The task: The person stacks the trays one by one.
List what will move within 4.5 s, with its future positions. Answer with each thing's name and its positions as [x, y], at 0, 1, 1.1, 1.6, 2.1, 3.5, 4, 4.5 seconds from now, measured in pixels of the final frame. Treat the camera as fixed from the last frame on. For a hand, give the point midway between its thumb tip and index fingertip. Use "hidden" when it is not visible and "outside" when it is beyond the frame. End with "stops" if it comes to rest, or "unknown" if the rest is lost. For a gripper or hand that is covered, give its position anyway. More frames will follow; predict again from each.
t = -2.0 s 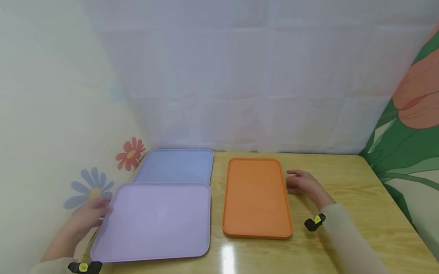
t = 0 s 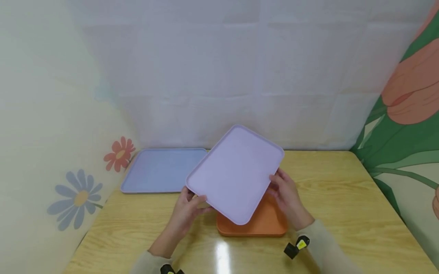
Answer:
purple tray: [237, 173] [245, 185] [246, 184] [248, 184] [250, 184] [252, 192] stops
left hand: [189, 188] [199, 183] [200, 183] [202, 185] [204, 185] [207, 192] [196, 189] [165, 179]

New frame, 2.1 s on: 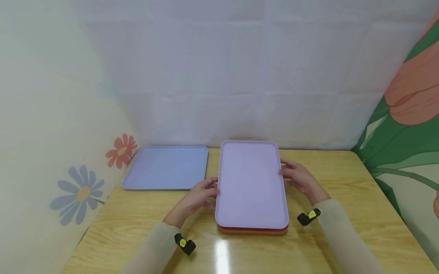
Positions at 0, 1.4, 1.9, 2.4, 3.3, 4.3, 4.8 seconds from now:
purple tray: [251, 183] [255, 193] [259, 194] stops
blue tray: [167, 167] [167, 167] [167, 167] [167, 167] [167, 167] [178, 168] [179, 173]
left hand: [206, 183] [208, 190] [197, 187] [167, 176] [132, 170] [119, 179] [116, 184]
right hand: [263, 164] [263, 173] stops

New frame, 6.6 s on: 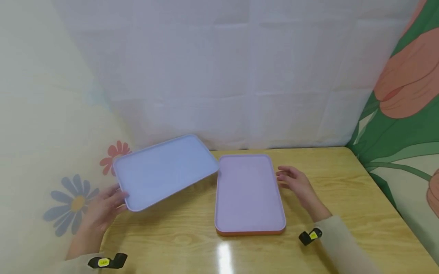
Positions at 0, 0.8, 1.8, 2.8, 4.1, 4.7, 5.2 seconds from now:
blue tray: [166, 170] [202, 171] [227, 166] [239, 168] [243, 188] [246, 185] [247, 184]
left hand: [115, 186] [152, 187] [181, 186] [188, 185] [198, 176] [201, 176] [202, 176]
right hand: [264, 171] [249, 176] [247, 171] [259, 169] [261, 168] [259, 165] [259, 165]

